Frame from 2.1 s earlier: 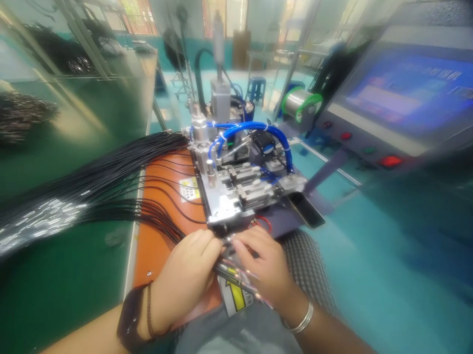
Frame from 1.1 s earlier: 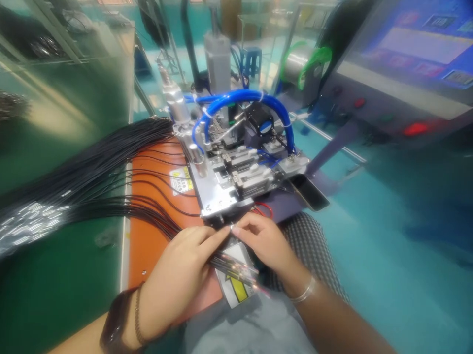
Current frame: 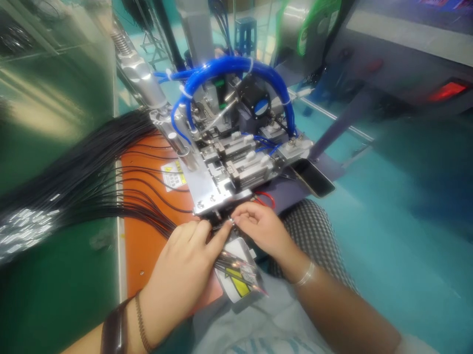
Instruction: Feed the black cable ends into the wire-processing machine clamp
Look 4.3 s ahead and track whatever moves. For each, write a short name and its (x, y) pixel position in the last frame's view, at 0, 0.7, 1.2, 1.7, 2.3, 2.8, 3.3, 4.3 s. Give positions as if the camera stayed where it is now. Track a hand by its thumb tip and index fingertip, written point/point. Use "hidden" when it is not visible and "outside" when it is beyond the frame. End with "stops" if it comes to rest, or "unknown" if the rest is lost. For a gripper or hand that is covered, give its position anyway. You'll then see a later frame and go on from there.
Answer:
bunch of black cables: (154, 219) (149, 221) (141, 226) (140, 221) (129, 227) (131, 228) (140, 228) (135, 235)
left hand: (207, 247)/(231, 225) (210, 249)/(223, 229) (203, 270)/(210, 238) (197, 250)/(205, 231) (184, 254)/(198, 240) (184, 255)/(201, 229) (204, 247)/(219, 232) (201, 259)/(209, 259)
right hand: (236, 219)/(234, 222) (235, 218)/(233, 222) (238, 222)/(238, 217) (228, 263)/(211, 264) (233, 251)/(224, 248) (234, 241)/(225, 242) (236, 242)/(232, 237) (230, 242)/(225, 243)

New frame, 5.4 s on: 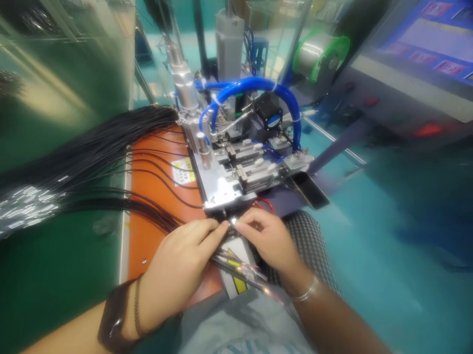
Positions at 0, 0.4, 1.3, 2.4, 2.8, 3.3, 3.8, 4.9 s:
left hand: (204, 242)/(229, 225) (211, 234)/(234, 224) (215, 238)/(234, 223) (211, 239)/(225, 227) (207, 254)/(217, 234) (202, 259)/(214, 236) (205, 250)/(220, 230) (218, 254)/(224, 244)
right hand: (237, 224)/(239, 230) (241, 222)/(242, 228) (240, 218)/(239, 223) (238, 216)/(236, 216) (238, 218)/(241, 221) (235, 261)/(219, 265) (238, 246)/(228, 242) (236, 231)/(232, 231)

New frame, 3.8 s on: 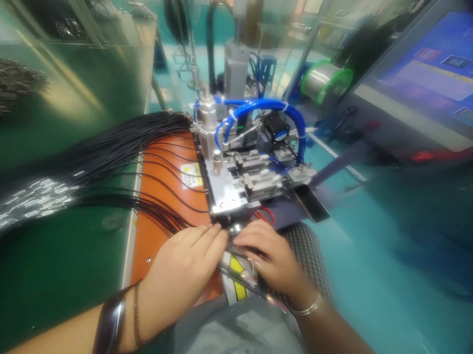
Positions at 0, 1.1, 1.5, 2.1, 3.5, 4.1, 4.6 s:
left hand: (211, 252)/(225, 234) (222, 257)/(229, 248) (213, 248)/(225, 238) (220, 252)/(236, 231) (217, 246)/(220, 250) (211, 240)/(234, 227) (219, 239)/(239, 229)
right hand: (242, 251)/(233, 246) (241, 237)/(237, 236) (247, 263)/(231, 264) (242, 239)/(239, 239) (239, 235)/(233, 231) (240, 228)/(242, 235) (245, 229)/(245, 234)

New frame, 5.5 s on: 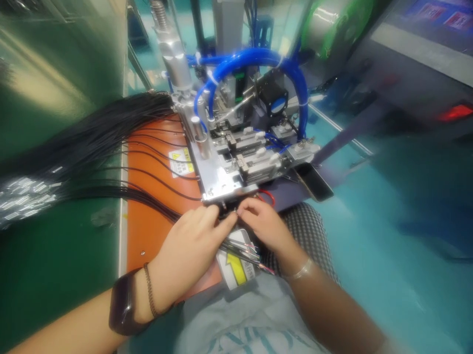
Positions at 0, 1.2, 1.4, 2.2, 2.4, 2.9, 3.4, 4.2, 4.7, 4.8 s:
bunch of black cables: (154, 205) (150, 210) (151, 210) (144, 201) (143, 205) (144, 211) (139, 211) (142, 210) (148, 204) (149, 203)
left hand: (215, 228)/(234, 214) (201, 248)/(212, 230) (201, 253)/(212, 232) (195, 231)/(206, 221) (202, 231)/(213, 220) (213, 242)/(222, 238) (208, 236)/(214, 238) (209, 239)/(207, 249) (213, 232)/(228, 221) (215, 231)/(230, 218)
right hand: (239, 212)/(239, 217) (239, 210)/(239, 212) (241, 213)/(238, 216) (237, 252)/(214, 249) (241, 238)/(219, 238) (244, 231)/(231, 231) (236, 237)/(226, 235) (231, 228)/(225, 231) (238, 218)/(239, 224) (240, 216)/(240, 222)

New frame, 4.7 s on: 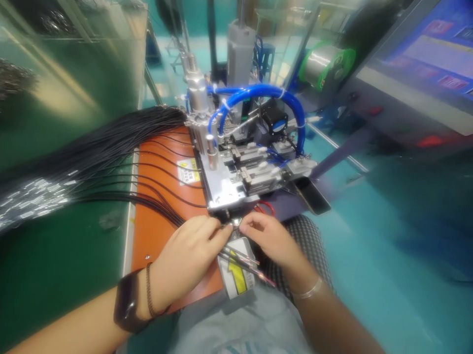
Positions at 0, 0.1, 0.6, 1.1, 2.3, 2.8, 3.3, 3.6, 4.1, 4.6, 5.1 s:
bunch of black cables: (160, 208) (160, 207) (161, 207) (163, 209) (161, 213) (159, 215) (156, 213) (151, 208) (151, 219) (148, 220) (152, 218)
left hand: (217, 238)/(231, 228) (219, 238)/(234, 226) (219, 235)/(233, 226) (219, 237)/(236, 224) (209, 249)/(219, 237) (207, 261)/(217, 233) (204, 247)/(216, 235) (204, 239)/(216, 224) (214, 252)/(227, 241) (210, 248)/(213, 257) (216, 257)/(227, 246)
right hand: (241, 226)/(242, 232) (242, 224)/(242, 230) (242, 220)/(241, 220) (243, 219)/(242, 223) (241, 217)/(242, 222) (245, 223)/(241, 224) (243, 264)/(231, 267) (238, 247)/(223, 248) (246, 234)/(244, 234) (241, 241)/(236, 242) (239, 239)/(230, 243)

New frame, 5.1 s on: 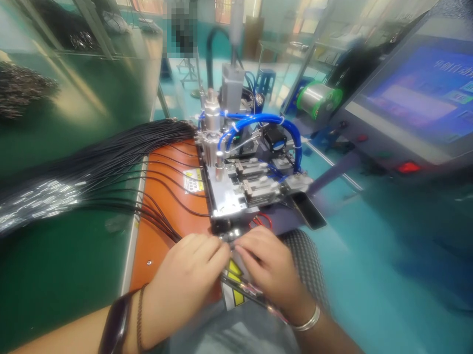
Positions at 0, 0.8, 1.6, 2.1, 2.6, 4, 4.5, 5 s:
bunch of black cables: (160, 223) (165, 216) (166, 219) (163, 217) (162, 222) (158, 222) (161, 221) (165, 214)
left hand: (217, 264)/(227, 254) (221, 246)/(239, 233) (224, 249)/(236, 236) (208, 254)/(215, 251) (201, 259)/(215, 241) (211, 250)/(214, 259) (217, 253)/(222, 253) (219, 241)/(235, 234)
right hand: (240, 247)/(231, 250) (243, 232)/(244, 239) (242, 229)/(237, 225) (241, 227)/(243, 231) (246, 280)/(234, 286) (236, 251)/(231, 249) (235, 247)/(226, 250) (243, 232)/(242, 238)

